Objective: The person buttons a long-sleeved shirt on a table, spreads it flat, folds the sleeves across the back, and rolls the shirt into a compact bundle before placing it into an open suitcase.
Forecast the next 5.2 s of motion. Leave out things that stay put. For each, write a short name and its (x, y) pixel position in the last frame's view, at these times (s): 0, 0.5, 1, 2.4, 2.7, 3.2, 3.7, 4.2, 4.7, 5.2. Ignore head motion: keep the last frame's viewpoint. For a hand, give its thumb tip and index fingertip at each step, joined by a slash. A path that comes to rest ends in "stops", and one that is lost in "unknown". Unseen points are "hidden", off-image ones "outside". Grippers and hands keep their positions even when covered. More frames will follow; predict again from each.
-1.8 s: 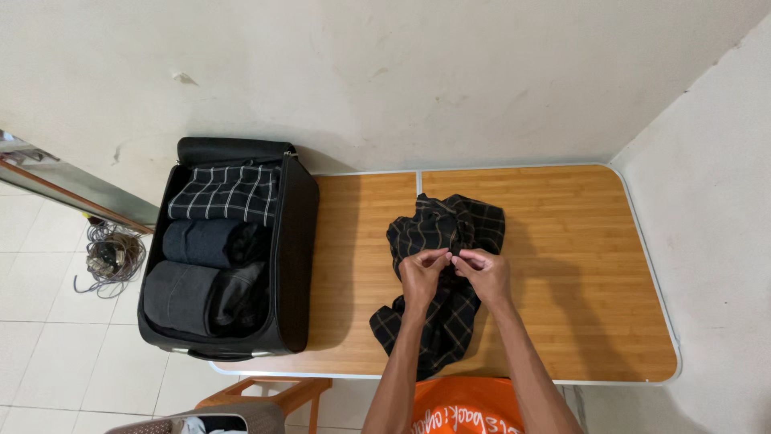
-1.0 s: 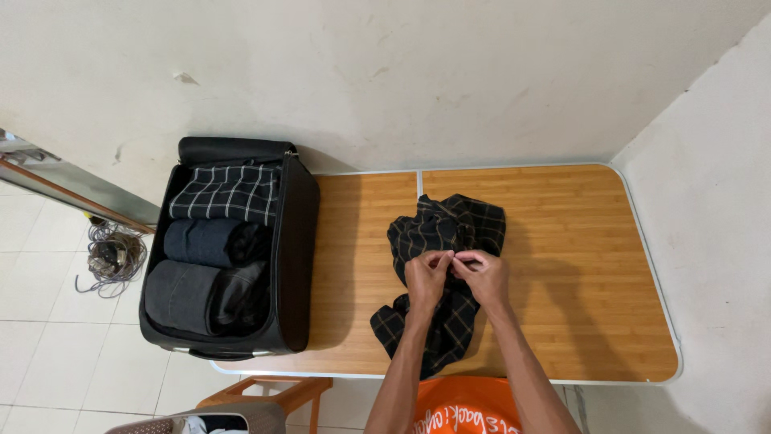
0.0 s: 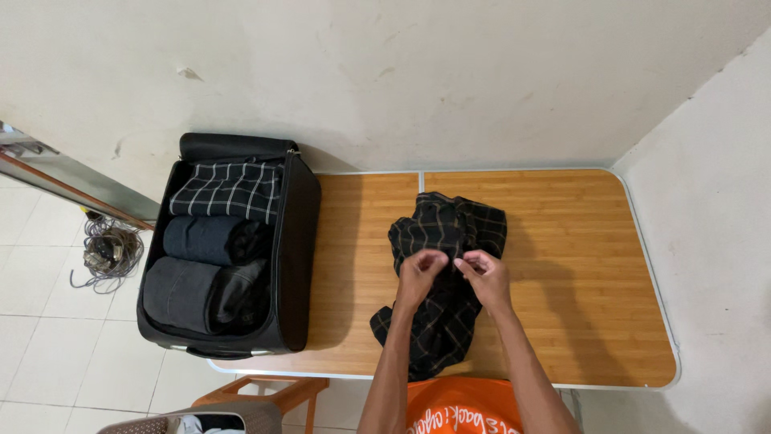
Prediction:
left hand: (445, 258)/(445, 256) (453, 261)/(450, 263) (451, 264)/(444, 261) (450, 265)/(449, 257) (457, 266)/(452, 261) (450, 263)/(448, 260) (443, 261)/(441, 253) (449, 282)/(440, 275) (450, 264)/(445, 254) (447, 261)/(442, 255)

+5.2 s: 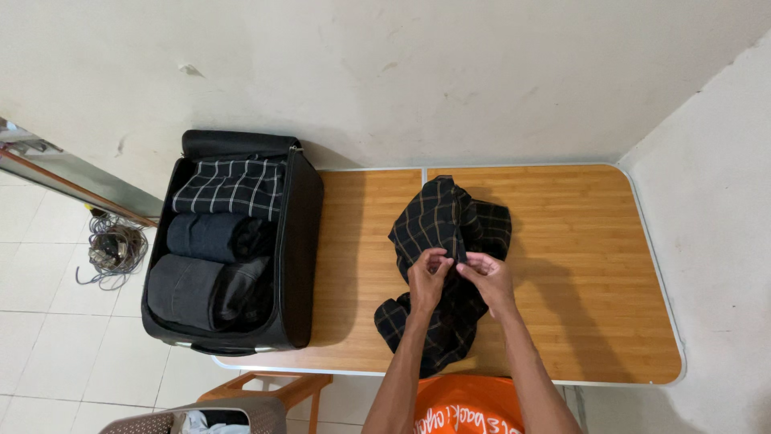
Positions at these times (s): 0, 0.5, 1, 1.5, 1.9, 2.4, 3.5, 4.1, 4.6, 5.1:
black plaid shirt with tan lines: (452, 275) (451, 276) (453, 276) (451, 275) (452, 276) (445, 269) (457, 274) (450, 258) stops
left hand: (450, 259)/(445, 252) (450, 259)/(446, 252) (453, 262)/(450, 260) (449, 261)/(446, 259) (450, 264)/(448, 260) (441, 225)/(442, 222) (456, 263)/(457, 257) (456, 273)/(456, 273) (450, 269)/(445, 270) (452, 273)/(446, 271)
right hand: (460, 266)/(461, 256) (457, 268)/(462, 256) (462, 270)/(463, 260) (455, 267)/(461, 264) (462, 263)/(468, 260) (453, 252)/(459, 252) (467, 263)/(468, 261) (459, 265)/(460, 262) stops

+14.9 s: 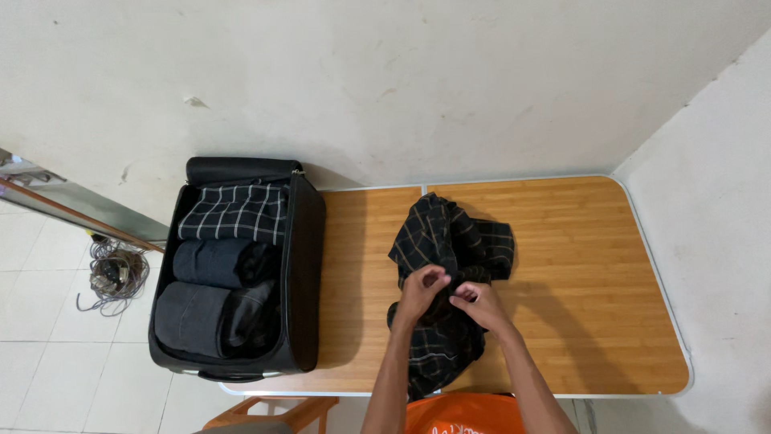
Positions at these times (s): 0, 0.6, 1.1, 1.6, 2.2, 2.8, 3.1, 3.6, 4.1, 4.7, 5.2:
black plaid shirt with tan lines: (453, 272) (452, 287) (452, 284) (454, 289) (454, 284) stops
left hand: (449, 278)/(444, 276) (443, 288)/(433, 279) (459, 322)/(453, 315) (449, 301)/(444, 293) (455, 302)/(455, 294) (455, 302)/(451, 296) (457, 303)/(452, 297) (455, 301)/(450, 293) (456, 301)/(451, 294) (456, 300)/(452, 293) (452, 295)/(454, 292)
right hand: (450, 299)/(456, 297) (466, 272)/(469, 260) (462, 309)/(466, 313) (462, 307)/(462, 297) (465, 297)/(465, 296) (462, 297)/(462, 295) (461, 298)/(460, 294) (461, 300)/(462, 293) stops

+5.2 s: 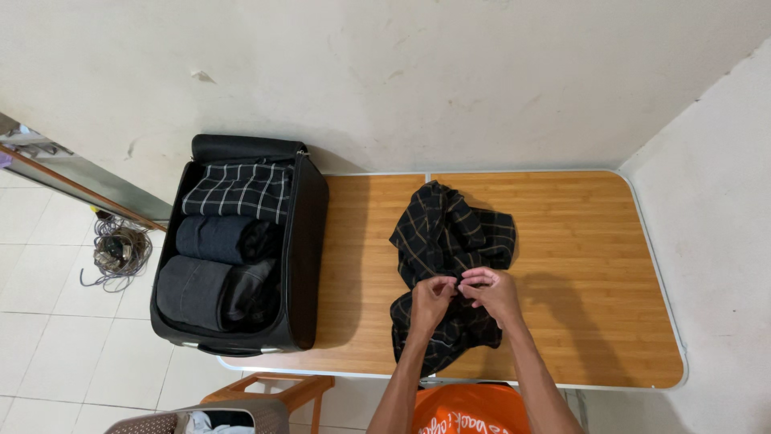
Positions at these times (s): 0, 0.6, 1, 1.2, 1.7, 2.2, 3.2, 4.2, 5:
left hand: (453, 281)/(455, 278) (447, 278)/(443, 275) (456, 284)/(449, 283) (451, 296)/(446, 288) (433, 304)/(422, 292) (451, 282)/(452, 276) (460, 295)/(460, 293) (464, 295)/(459, 285) (461, 297)/(457, 286)
right hand: (461, 286)/(463, 274) (453, 282)/(456, 279) (465, 279)/(462, 280) (461, 280)/(462, 280) (469, 274)/(480, 273) (464, 270)/(463, 274) (464, 277)/(473, 273) (467, 285)/(471, 276) (466, 292)/(471, 278)

